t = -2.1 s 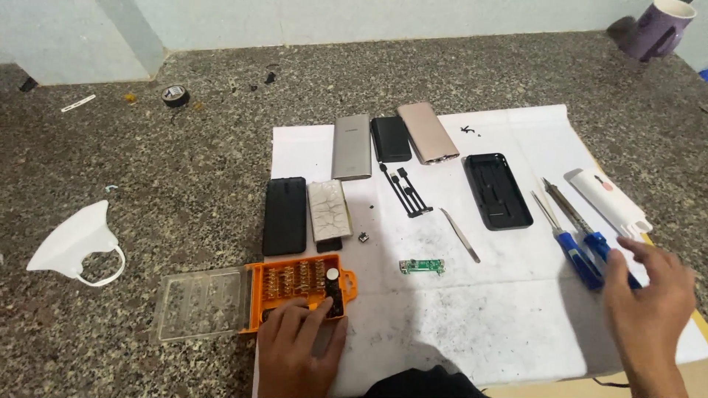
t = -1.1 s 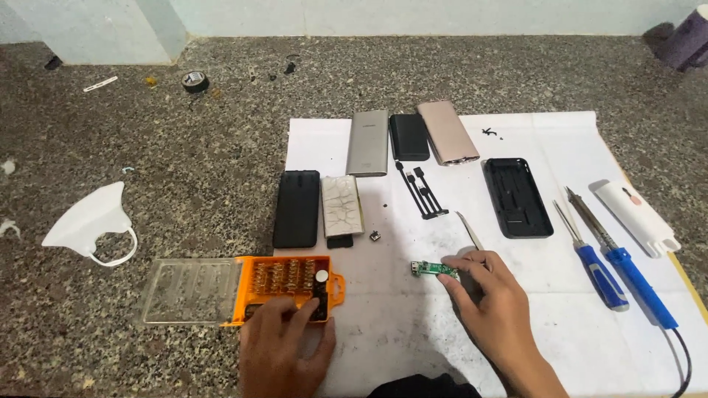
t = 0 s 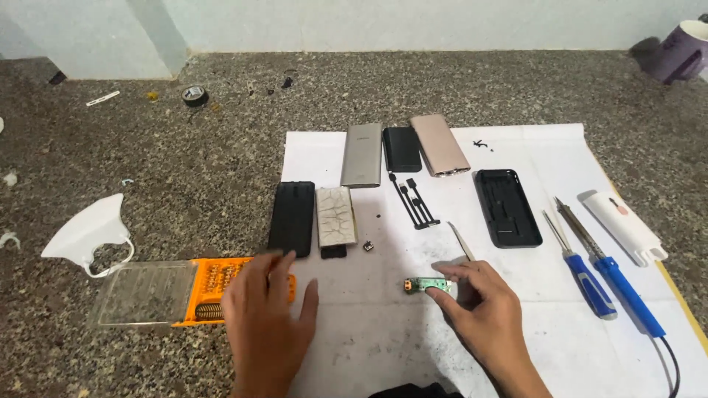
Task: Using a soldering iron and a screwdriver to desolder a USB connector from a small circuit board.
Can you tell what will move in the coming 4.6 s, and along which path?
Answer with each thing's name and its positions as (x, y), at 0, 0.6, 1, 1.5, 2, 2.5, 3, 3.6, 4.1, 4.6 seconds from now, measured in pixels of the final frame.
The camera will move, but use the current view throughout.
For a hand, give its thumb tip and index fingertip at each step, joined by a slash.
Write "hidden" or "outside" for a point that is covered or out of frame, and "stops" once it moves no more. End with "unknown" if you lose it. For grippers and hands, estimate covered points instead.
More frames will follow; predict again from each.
small green circuit board: (427, 285) (428, 285) (412, 281) (394, 272) (383, 277) (383, 277) (383, 277) (384, 229) (379, 209) (379, 209)
small metal USB connector: (367, 245) (367, 245) (367, 245) (367, 245) (367, 245) (367, 245) hidden hidden hidden (423, 284)
left hand: (310, 282)/(292, 256) (424, 298)/(424, 282) (403, 288)/(405, 272) (384, 279)/(388, 260) (372, 249)/(373, 236) (354, 288)/(351, 268) (354, 275)/(355, 248) (349, 321)/(349, 303) (353, 322)/(351, 300) (423, 296)/(418, 265)
right hand: (429, 292)/(435, 268) (433, 292)/(431, 281) (439, 293)/(435, 285) (440, 294)/(436, 286) (438, 291)/(434, 285) (434, 295)/(435, 288) (404, 291)/(398, 255) (388, 239)/(375, 228) (484, 217)/(483, 201) (575, 289)/(586, 270)

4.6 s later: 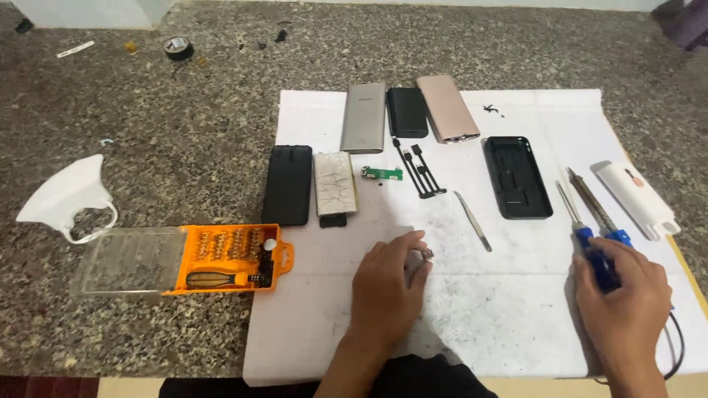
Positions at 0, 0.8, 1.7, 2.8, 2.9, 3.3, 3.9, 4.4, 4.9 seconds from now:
metal tweezers: (473, 221) (473, 221) (473, 221) (473, 221) (473, 221) (460, 200) (415, 222) (413, 281) (405, 276)
blue-handled soldering iron: (618, 238) (622, 242) (624, 253) (557, 254) (563, 254) (582, 254) (580, 257) (570, 258) (562, 259)
left hand: (426, 266)/(421, 234) (427, 270)/(425, 246) (426, 270)/(419, 238) (410, 258)/(420, 234) (410, 252)/(423, 233) (450, 233)/(475, 241) (408, 224)/(412, 218) (413, 291)/(412, 280) (401, 284)/(398, 274)
right hand: (581, 261)/(594, 242) (650, 268)/(637, 249) (640, 267)/(634, 251) (580, 252)/(566, 272) (587, 253)/(568, 284) (604, 256)/(592, 253) (604, 257)/(602, 257) (593, 254)/(590, 258) (585, 253)/(586, 260)

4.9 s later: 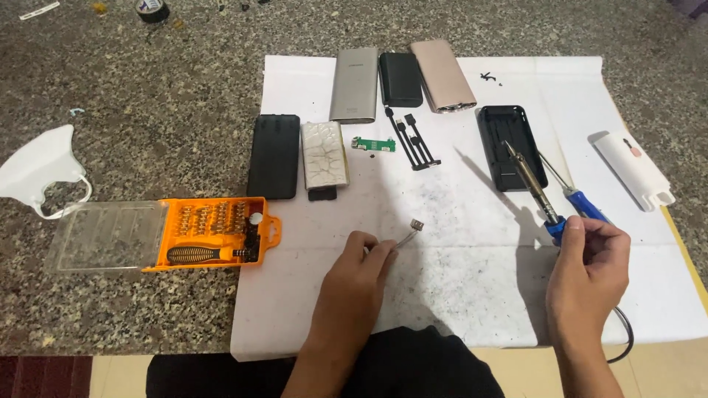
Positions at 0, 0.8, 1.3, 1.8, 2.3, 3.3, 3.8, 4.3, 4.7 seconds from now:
metal tweezers: (396, 245) (398, 246) (382, 237) (388, 236) (392, 237) (389, 233) (389, 224) stops
blue-handled soldering iron: (556, 227) (556, 228) (520, 237) (508, 243) (512, 245) (554, 249) (587, 265) (613, 255) (606, 264)
left hand: (392, 255)/(389, 245) (381, 268)/(397, 242) (363, 249)/(368, 232) (377, 246)/(377, 233) (382, 249)/(383, 234) (381, 245)/(382, 230) (385, 238)/(385, 223) stops
right hand: (579, 221)/(579, 228) (577, 221)/(569, 229) (521, 223)/(521, 235) (499, 232)/(509, 238) (507, 230)/(515, 243) (548, 232)/(550, 256) (584, 243)/(600, 273) (634, 234)/(644, 267) (625, 241)/(625, 271)

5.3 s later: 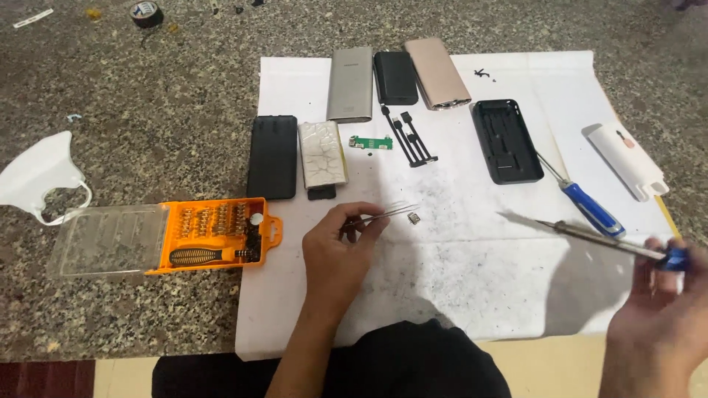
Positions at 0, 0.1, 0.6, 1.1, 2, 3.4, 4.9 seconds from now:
metal tweezers: (382, 216) (382, 218) (385, 221) (386, 224) (397, 223) (381, 212) (385, 209)
blue-handled soldering iron: (671, 259) (683, 228) (554, 218) (551, 216) (550, 216) (547, 224) (546, 223)
left hand: (385, 221)/(381, 210) (387, 224)/(383, 210) (385, 225)/(379, 211) (385, 227)/(382, 215) (414, 232)/(410, 214) (369, 205)/(375, 203) (386, 211)/(395, 209)
right hand: (690, 248)/(692, 249) (693, 223)/(686, 219) (581, 185)/(579, 180) (573, 183)/(572, 183) (570, 184)/(569, 186) (594, 194)/(580, 212) (603, 193)/(585, 201)

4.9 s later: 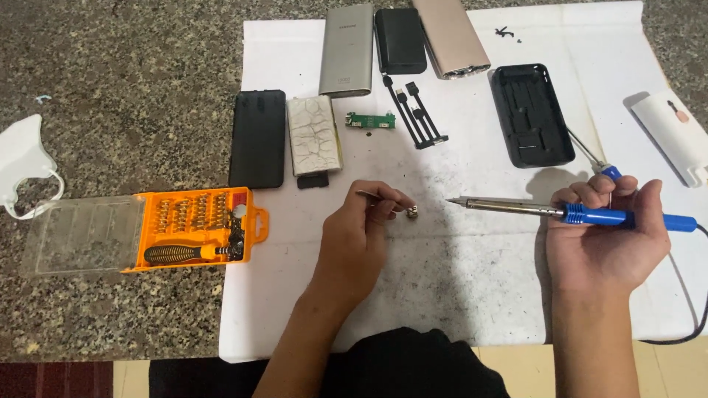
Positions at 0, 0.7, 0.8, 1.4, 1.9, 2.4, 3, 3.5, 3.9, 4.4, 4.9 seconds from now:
blue-handled soldering iron: (576, 214) (560, 211) (557, 212) (544, 209) (537, 186) (526, 172) stops
right hand: (651, 180)/(628, 190) (625, 172)/(608, 186) (623, 169)/(608, 188) (606, 164)/(589, 190) (585, 123)/(581, 167) (584, 102)/(570, 157) (580, 103)/(573, 159) (580, 106)/(574, 162) (578, 106)/(574, 162) stops

